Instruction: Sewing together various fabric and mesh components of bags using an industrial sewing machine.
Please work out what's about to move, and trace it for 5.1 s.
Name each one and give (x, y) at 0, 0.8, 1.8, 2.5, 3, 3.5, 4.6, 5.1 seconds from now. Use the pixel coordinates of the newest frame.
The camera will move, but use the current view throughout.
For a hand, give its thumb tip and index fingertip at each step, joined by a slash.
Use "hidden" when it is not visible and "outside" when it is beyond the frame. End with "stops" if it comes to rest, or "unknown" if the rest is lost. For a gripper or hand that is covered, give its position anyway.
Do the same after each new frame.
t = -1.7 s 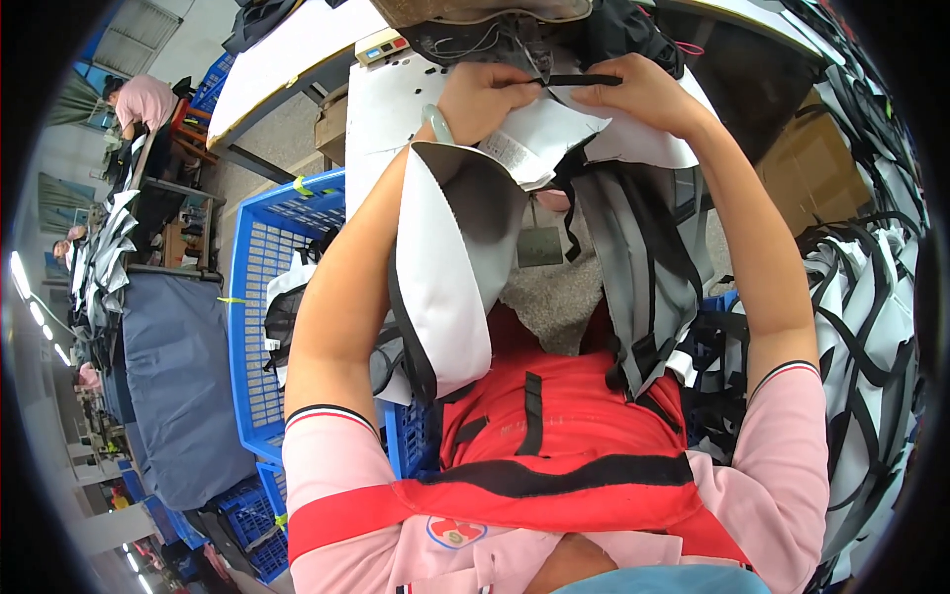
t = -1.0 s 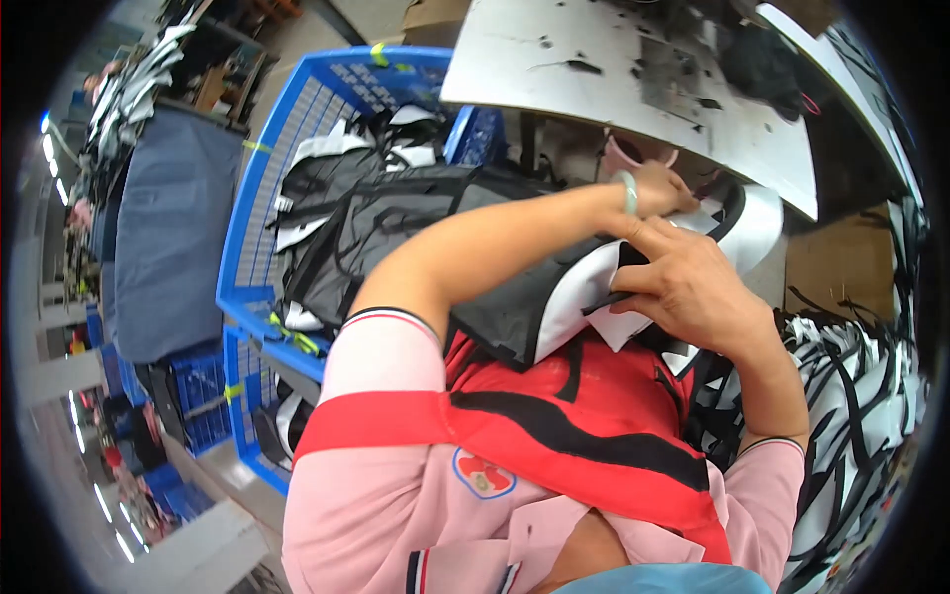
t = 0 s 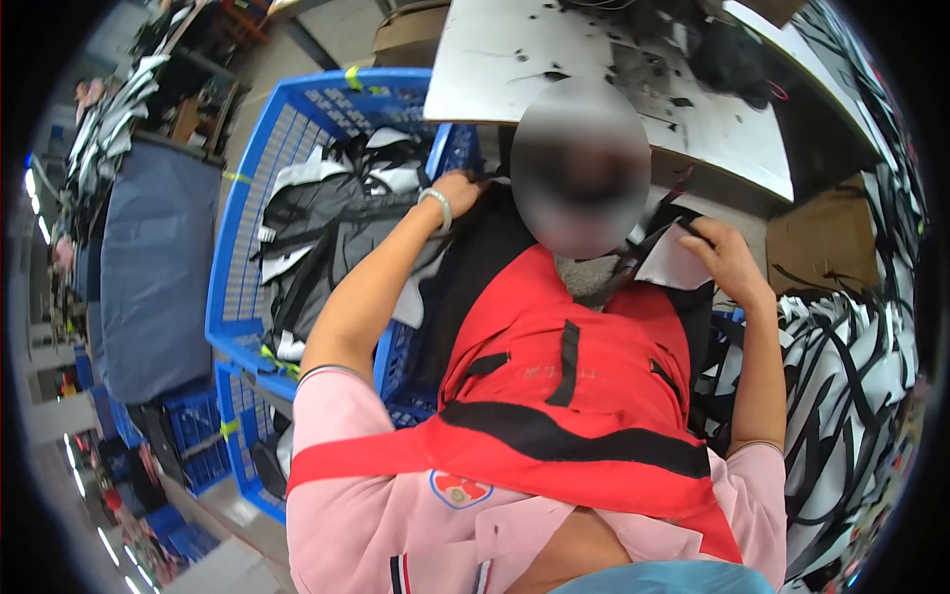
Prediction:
gray and white bag panel with black straps: (672, 264) (675, 297) (693, 183) (696, 171) (693, 163) (712, 173) (818, 569) (809, 465)
gray and white bag panel with black straps: (512, 223) (610, 242) (626, 221) (629, 216) (632, 218) (639, 199) (811, 540) (801, 449)
gray and white bag panel with black straps: (378, 238) (631, 307) (694, 165) (663, 157) (663, 162) (660, 174) (517, 271) (504, 265)
left hand: (482, 187)/(474, 192) (633, 203)/(646, 189) (636, 62)/(635, 62) (631, 48)/(628, 46) (632, 44)/(628, 43) (613, 41)/(612, 43) (550, 226)/(553, 228) (546, 219)/(550, 219)
right hand: (685, 239)/(693, 235) (728, 253)/(738, 232) (733, 108)/(752, 127) (722, 83)/(729, 103) (721, 80)/(731, 103) (746, 112)/(748, 121) unknown

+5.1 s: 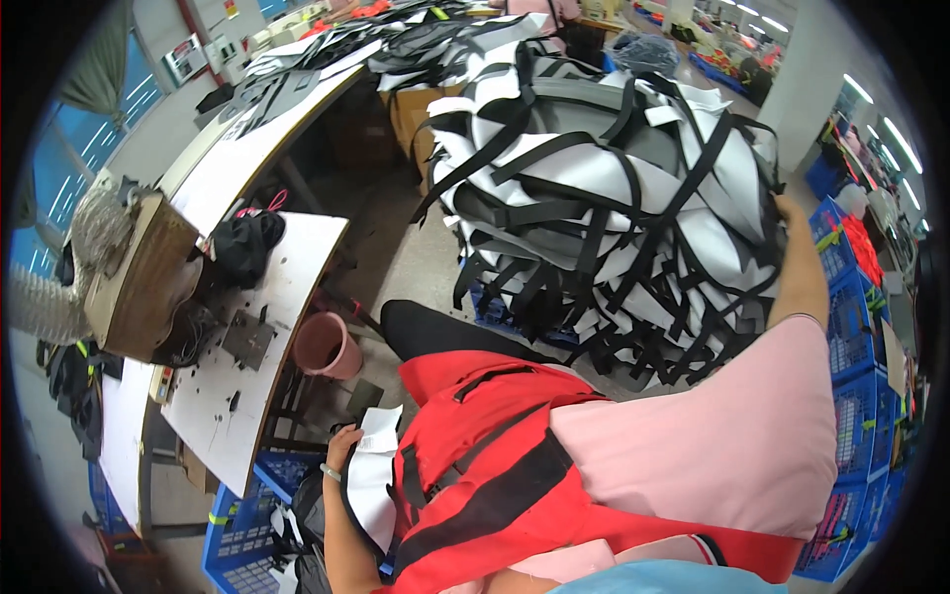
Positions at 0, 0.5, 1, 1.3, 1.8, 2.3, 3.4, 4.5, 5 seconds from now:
gray and white bag panel with black straps: (356, 490) (360, 496) (368, 499) (351, 459) (335, 454) (331, 455) (307, 363) (292, 339) (309, 323)
gray and white bag panel with black straps: hidden hidden outside outside (337, 574) (276, 524) (223, 445) (207, 412) (212, 418)
left hand: (357, 434)/(360, 429) (356, 407)/(366, 413) (321, 475)/(322, 470) (309, 511)/(302, 497) (322, 521)/(318, 520) (328, 464)/(328, 478) (250, 370)/(255, 368) (224, 345)/(227, 342) (211, 357)/(215, 350)

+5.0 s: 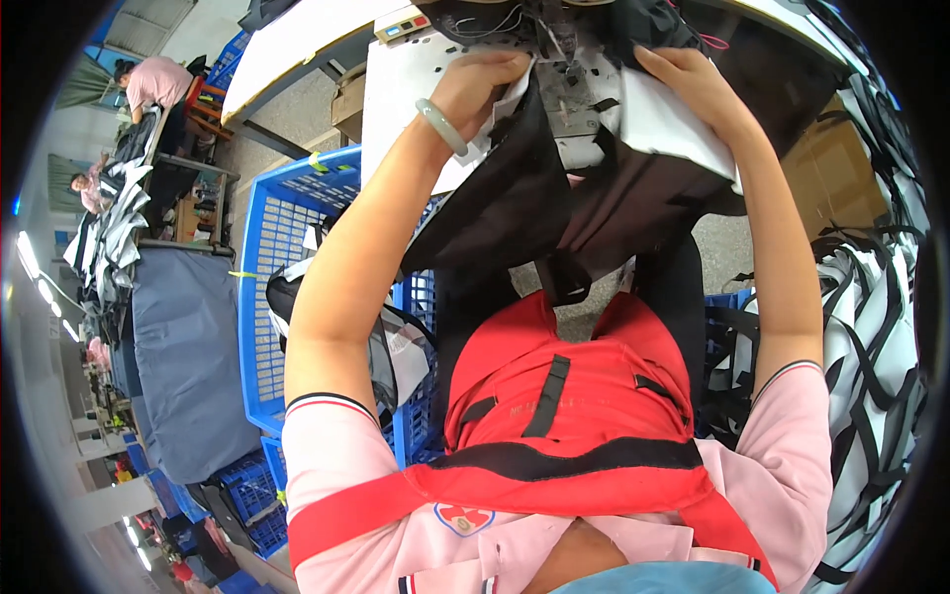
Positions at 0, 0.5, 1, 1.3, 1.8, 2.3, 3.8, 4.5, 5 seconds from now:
gray and white bag panel with black straps: (653, 186) (666, 323) (674, 330) (639, 304) (642, 304) (625, 379) (670, 173) (689, 170) (741, 320)
gray and white bag panel with black straps: (497, 193) (426, 358) (470, 330) (448, 318) (510, 300) (561, 281) (587, 215) (591, 236) (821, 354)
gray and white bag panel with black straps: hidden (323, 367) (343, 366) (336, 355) (379, 355) (401, 410) (480, 208) (462, 212) (478, 298)
left hand: (525, 65)/(536, 64) (601, 310)/(611, 291) (408, 339)/(398, 326) (382, 314)/(380, 304) (442, 270)/(446, 264) (564, 363)/(576, 356) (554, 74)/(554, 72) (507, 72)/(510, 67) (553, 318)/(548, 316)
right hand: (631, 73)/(629, 66) (636, 269)/(626, 264) (652, 269)/(641, 267) (627, 297)/(623, 281) (672, 367)/(658, 339) (622, 372)/(616, 363) (652, 109)/(664, 106) (693, 108)/(693, 105) (796, 310)/(800, 293)

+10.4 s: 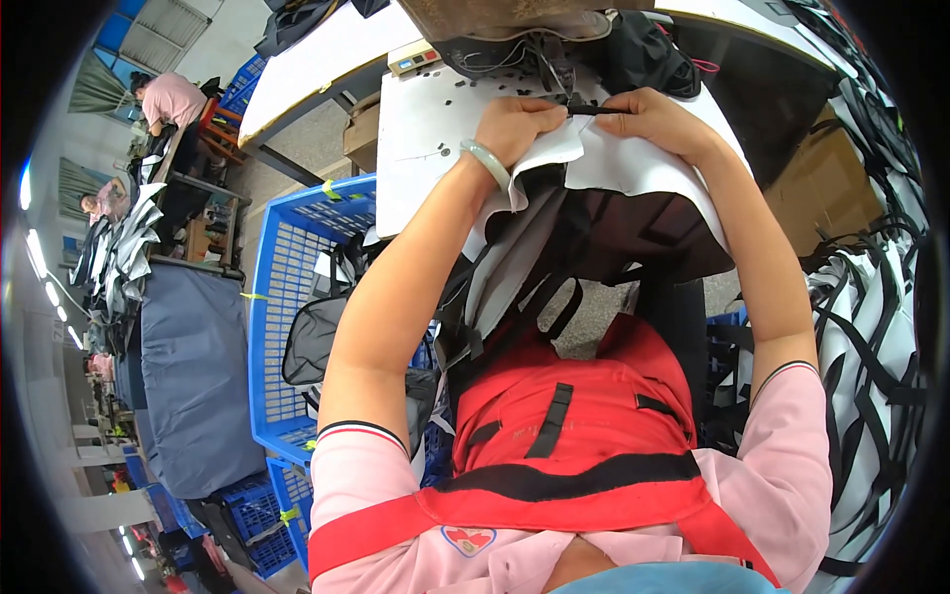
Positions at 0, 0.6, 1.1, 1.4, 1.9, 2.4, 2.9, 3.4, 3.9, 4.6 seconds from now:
gray and white bag panel with black straps: (646, 200) (658, 205) (697, 288) (689, 295) (680, 255) (583, 313) (649, 327) (670, 268) (627, 330) (684, 238)
gray and white bag panel with black straps: (512, 238) (510, 243) (535, 317) (567, 307) (531, 275) (431, 364) (565, 363) (578, 319) (584, 309) (592, 293)
gray and white bag panel with black straps: hidden hidden (367, 412) (346, 423) (370, 406) (489, 479) (458, 376) (482, 310) (497, 333) (491, 264)
left hand: (562, 116)/(559, 116) (541, 111)/(540, 109) (598, 343)/(608, 330) (425, 360)/(413, 349) (424, 330)/(424, 327) (614, 412)/(624, 397) (570, 274)/(570, 266) (579, 205)/(588, 182) (590, 266)/(590, 261) (560, 170)/(553, 157)
right hand: (597, 124)/(597, 131) (634, 123)/(637, 125) (649, 221)/(641, 203) (671, 263)/(660, 254) (702, 192)/(706, 179) (677, 421)/(660, 394) (631, 304)/(633, 281) (641, 231)/(644, 217) (613, 305)/(620, 291) (654, 186)/(663, 176)

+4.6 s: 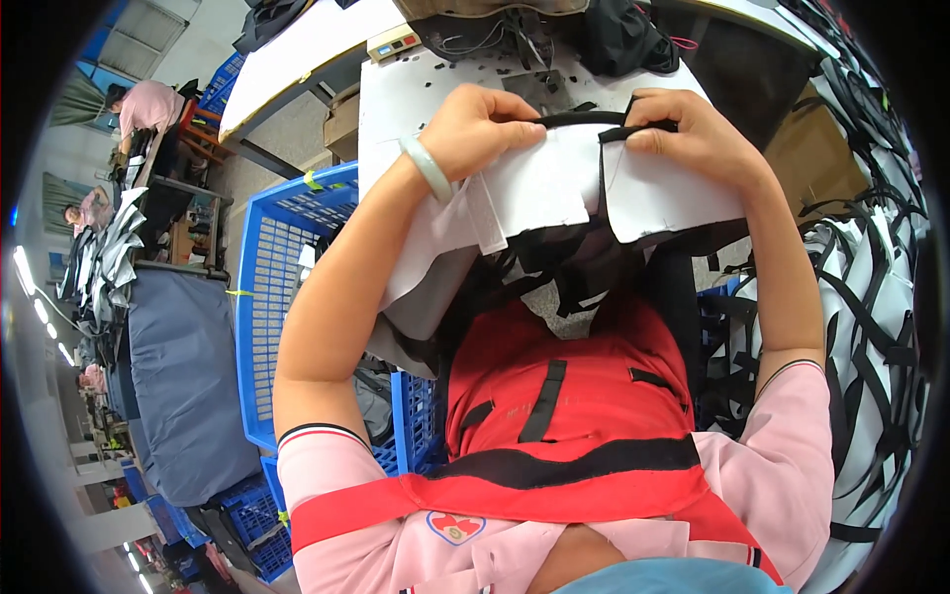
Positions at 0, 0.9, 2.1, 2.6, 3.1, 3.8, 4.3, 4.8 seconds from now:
gray and white bag panel with black straps: (668, 200) (659, 160) (660, 244) (791, 440) (777, 443) (742, 413) (720, 488) (692, 434)
gray and white bag panel with black straps: (579, 260) (583, 221) (617, 207) (753, 434) (726, 434) (696, 348) (718, 306) (712, 300)
gray and white bag panel with black straps: (475, 230) (482, 192) (470, 304) (466, 304) (467, 311) (484, 365) stops
left hand: (540, 137)/(533, 127) (547, 88)/(537, 83) (556, 306)/(552, 303) (571, 315)/(568, 311) (575, 327)/(589, 311) (707, 411)/(721, 406) (676, 306)/(684, 300) (648, 282)/(666, 266)
right hand: (635, 148)/(644, 140) (618, 96)/(629, 96) (691, 235)/(698, 226) unknown

